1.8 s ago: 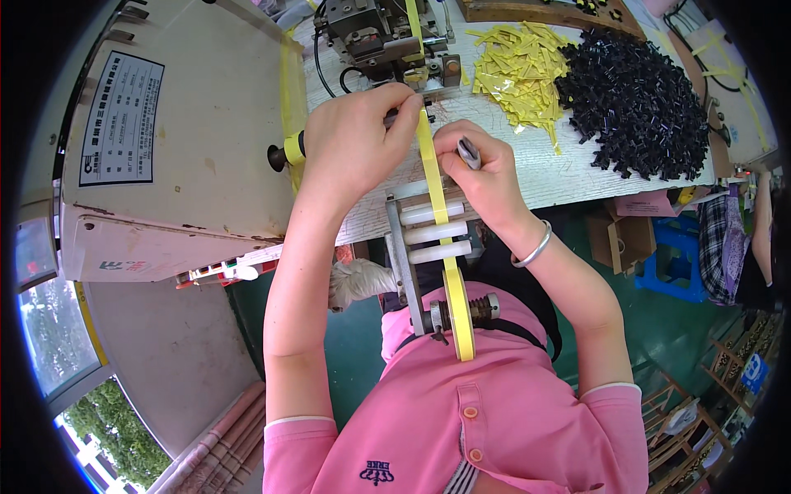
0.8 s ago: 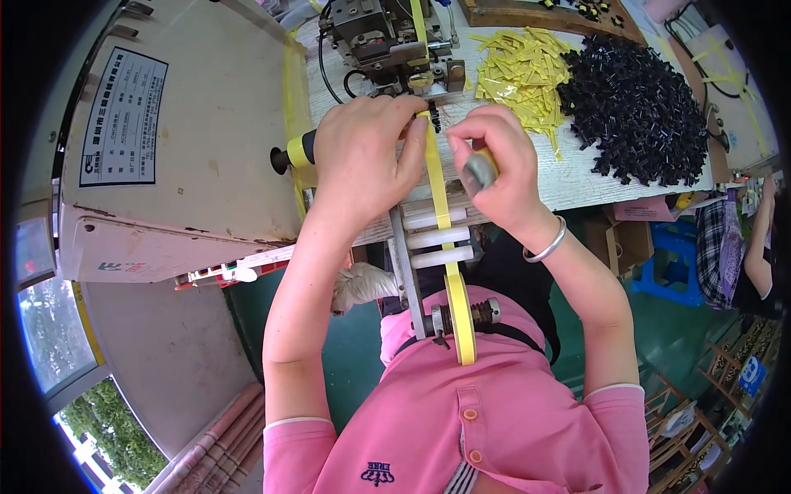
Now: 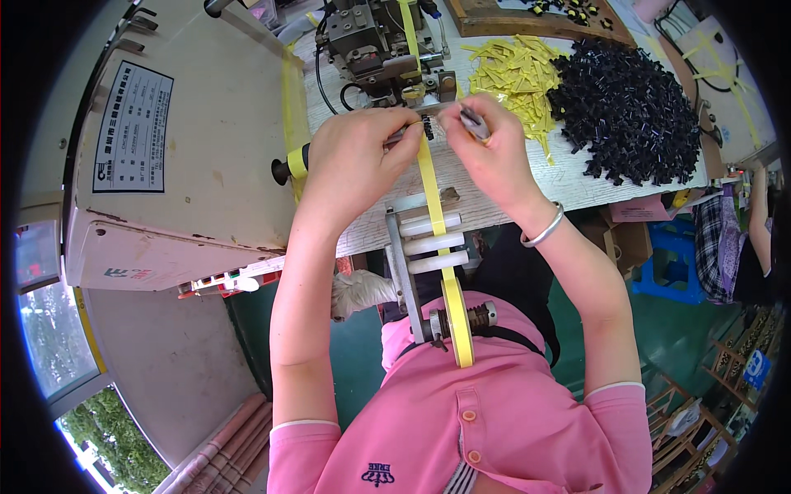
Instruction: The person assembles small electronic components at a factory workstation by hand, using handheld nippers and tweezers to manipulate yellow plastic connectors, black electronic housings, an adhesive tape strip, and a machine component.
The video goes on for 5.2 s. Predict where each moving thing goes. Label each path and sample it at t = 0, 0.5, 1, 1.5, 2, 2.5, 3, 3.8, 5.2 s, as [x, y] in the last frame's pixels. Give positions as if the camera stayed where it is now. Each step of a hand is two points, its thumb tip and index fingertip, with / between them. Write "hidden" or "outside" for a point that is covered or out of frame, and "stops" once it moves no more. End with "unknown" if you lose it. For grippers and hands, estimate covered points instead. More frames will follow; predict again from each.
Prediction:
yellow utility knife: [476, 125] [472, 140] [469, 179] [476, 135] [460, 137] [463, 183] [473, 140] [468, 176] [475, 191]
left hand: [415, 131]/[409, 132] [421, 137]/[415, 129] [415, 143]/[409, 134] [407, 127]/[403, 119] [421, 144]/[419, 130] [413, 146]/[413, 137] [406, 136]/[404, 129] [403, 141]/[404, 136] [351, 123]/[349, 153]
right hand: [445, 124]/[447, 120] [440, 135]/[446, 128] [451, 178]/[442, 179] [455, 134]/[457, 123] [440, 142]/[449, 127] [445, 177]/[448, 187] [453, 141]/[456, 130] [456, 156]/[451, 174] [464, 151]/[451, 181]

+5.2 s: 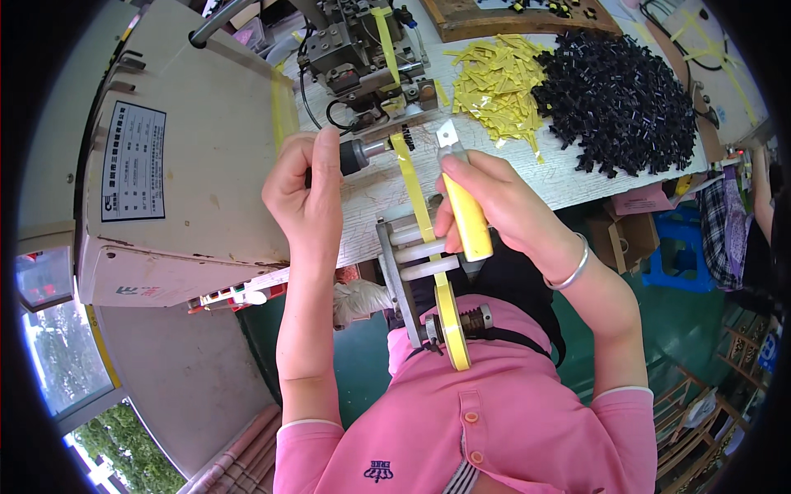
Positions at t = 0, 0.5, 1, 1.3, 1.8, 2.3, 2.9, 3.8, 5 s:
yellow utility knife: [461, 195] [486, 166] [439, 158] [451, 150] [452, 157] [526, 17] [519, 77] [475, 127] [428, 17]
black plastic bobbin: hidden hidden hidden hidden hidden hidden hidden [423, 145] [399, 141]
left hand: [334, 140]/[334, 168] [398, 159]/[388, 124] unknown
right hand: [446, 157]/[438, 187] [468, 177]/[463, 170] [456, 168]/[444, 150] [470, 164]/[468, 154] [423, 152]/[427, 127] [510, 22]/[517, 1] [529, 94]/[522, 85] [431, 145]/[428, 142] [394, 25]/[405, 34]

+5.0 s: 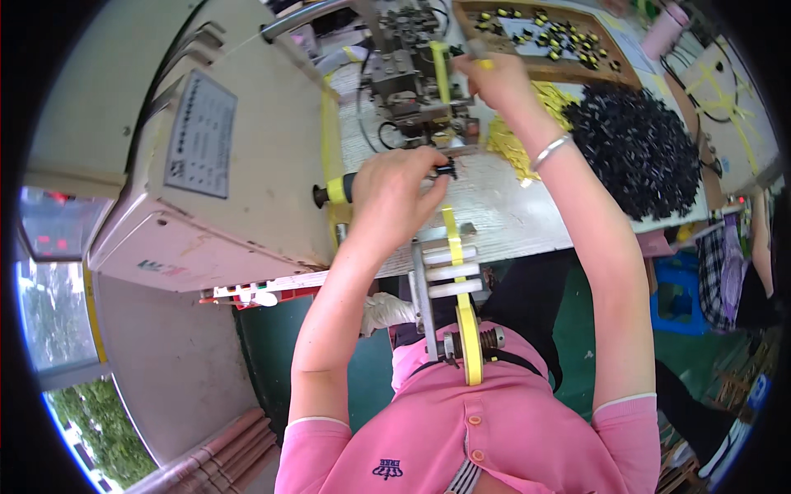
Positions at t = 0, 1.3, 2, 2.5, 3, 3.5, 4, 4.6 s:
yellow utility knife: [481, 59] [499, 153] [494, 166] [497, 150] [496, 160] [498, 157] [492, 160] [486, 147]
right hand: [451, 62]/[457, 71] [474, 159]/[477, 159] [463, 166]/[463, 167] [469, 158]/[469, 154] [470, 163]/[478, 158] [471, 165]/[477, 165] [468, 166]/[474, 167] [464, 157]/[472, 158]

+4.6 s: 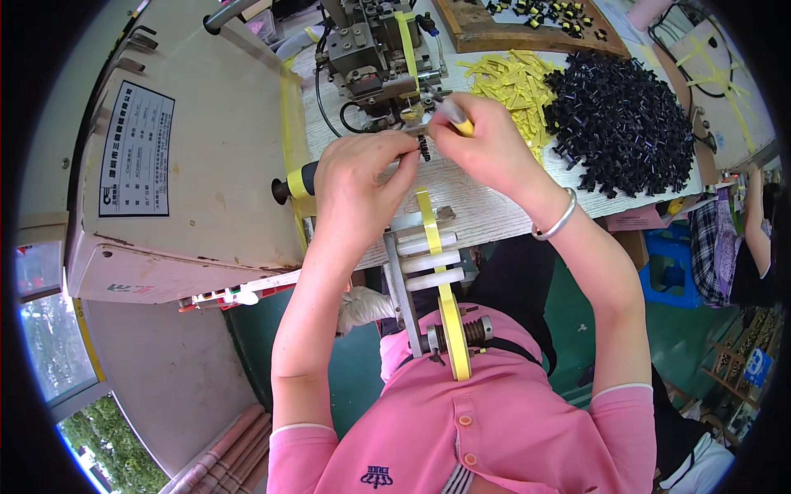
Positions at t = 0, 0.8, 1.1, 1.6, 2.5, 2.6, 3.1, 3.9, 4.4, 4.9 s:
yellow utility knife: [457, 119] [465, 181] [473, 178] [488, 150] [471, 196] [483, 187] [476, 166] [438, 116] [427, 132] [444, 128]
long yellow adhesive tape strip: [429, 220] [429, 220] [429, 220] [429, 220] [436, 229] [441, 219] [442, 210] [430, 204] stops
left hand: [413, 158]/[407, 151] [413, 149]/[402, 146] [412, 153]/[402, 148] [384, 192]/[370, 213] [423, 203]/[416, 193] [396, 171]/[390, 160] [409, 152]/[405, 145] unknown
right hand: [432, 131]/[442, 132] [443, 155]/[441, 183] [433, 147]/[445, 179] [467, 156]/[466, 164] [437, 198]/[438, 188] [449, 180]/[451, 173] [447, 168]/[447, 163] [414, 134]/[420, 131] [426, 141]/[426, 130] [417, 138]/[415, 133]

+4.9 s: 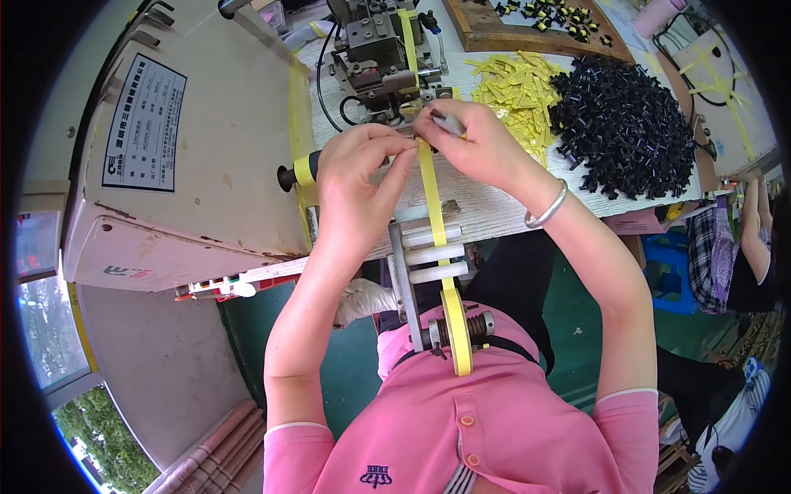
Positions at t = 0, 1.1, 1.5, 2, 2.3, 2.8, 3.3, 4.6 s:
yellow utility knife: [447, 123] [500, 128] [487, 125] [478, 127] [469, 142] [475, 140] [472, 190] [463, 204]
left hand: [409, 158]/[405, 151] [423, 149]/[419, 145] [418, 141]/[414, 138] [418, 148]/[412, 140] [419, 155]/[419, 143] [419, 154]/[422, 142] [420, 151]/[416, 143] [407, 132]/[402, 128]
right hand: [420, 133]/[418, 128] [453, 127]/[455, 131] [447, 133]/[449, 136] [444, 133]/[448, 136] [443, 133]/[453, 138] [442, 139]/[451, 140] [459, 177]/[452, 195] [440, 165]/[441, 198]

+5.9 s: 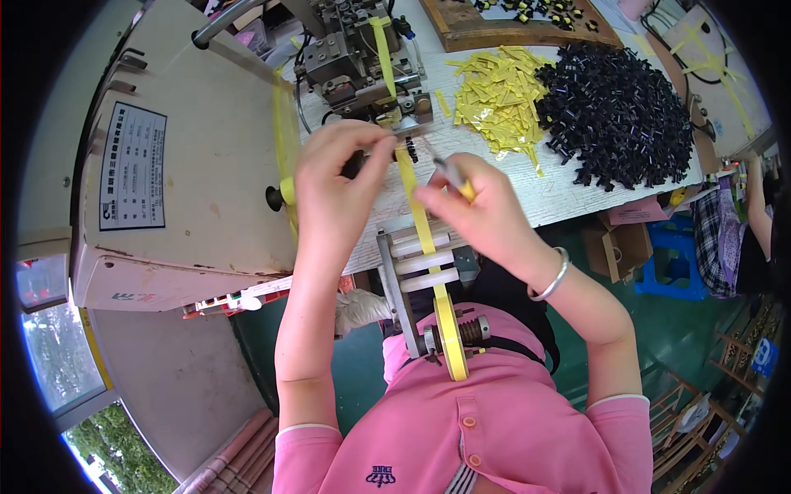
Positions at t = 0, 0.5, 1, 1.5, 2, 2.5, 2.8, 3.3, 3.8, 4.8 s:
yellow utility knife: [455, 179] [495, 126] [509, 93] [566, 69] [566, 85] [565, 89] [560, 83] [526, 83] [522, 135] [482, 163]
small yellow tape piece: hidden hidden hidden [533, 81] [526, 88] [526, 91] [518, 75] [481, 113] [458, 160] [440, 174]
left hand: [383, 144]/[379, 138] [362, 161]/[356, 159] [361, 170]/[359, 163] [438, 162]/[436, 155] [515, 100]/[495, 79] [497, 93]/[476, 66] [499, 83]/[490, 65] [477, 118]/[469, 112] [450, 158]/[447, 157] [375, 153]/[378, 138]
right hand: [418, 198]/[441, 193] [494, 136]/[490, 120] [512, 102]/[513, 91] [532, 63]/[541, 77] [529, 74]/[535, 81] [530, 77]/[532, 82] [524, 81]/[526, 85] [524, 95]/[526, 76] [476, 149]/[479, 147] [444, 181]/[446, 181]

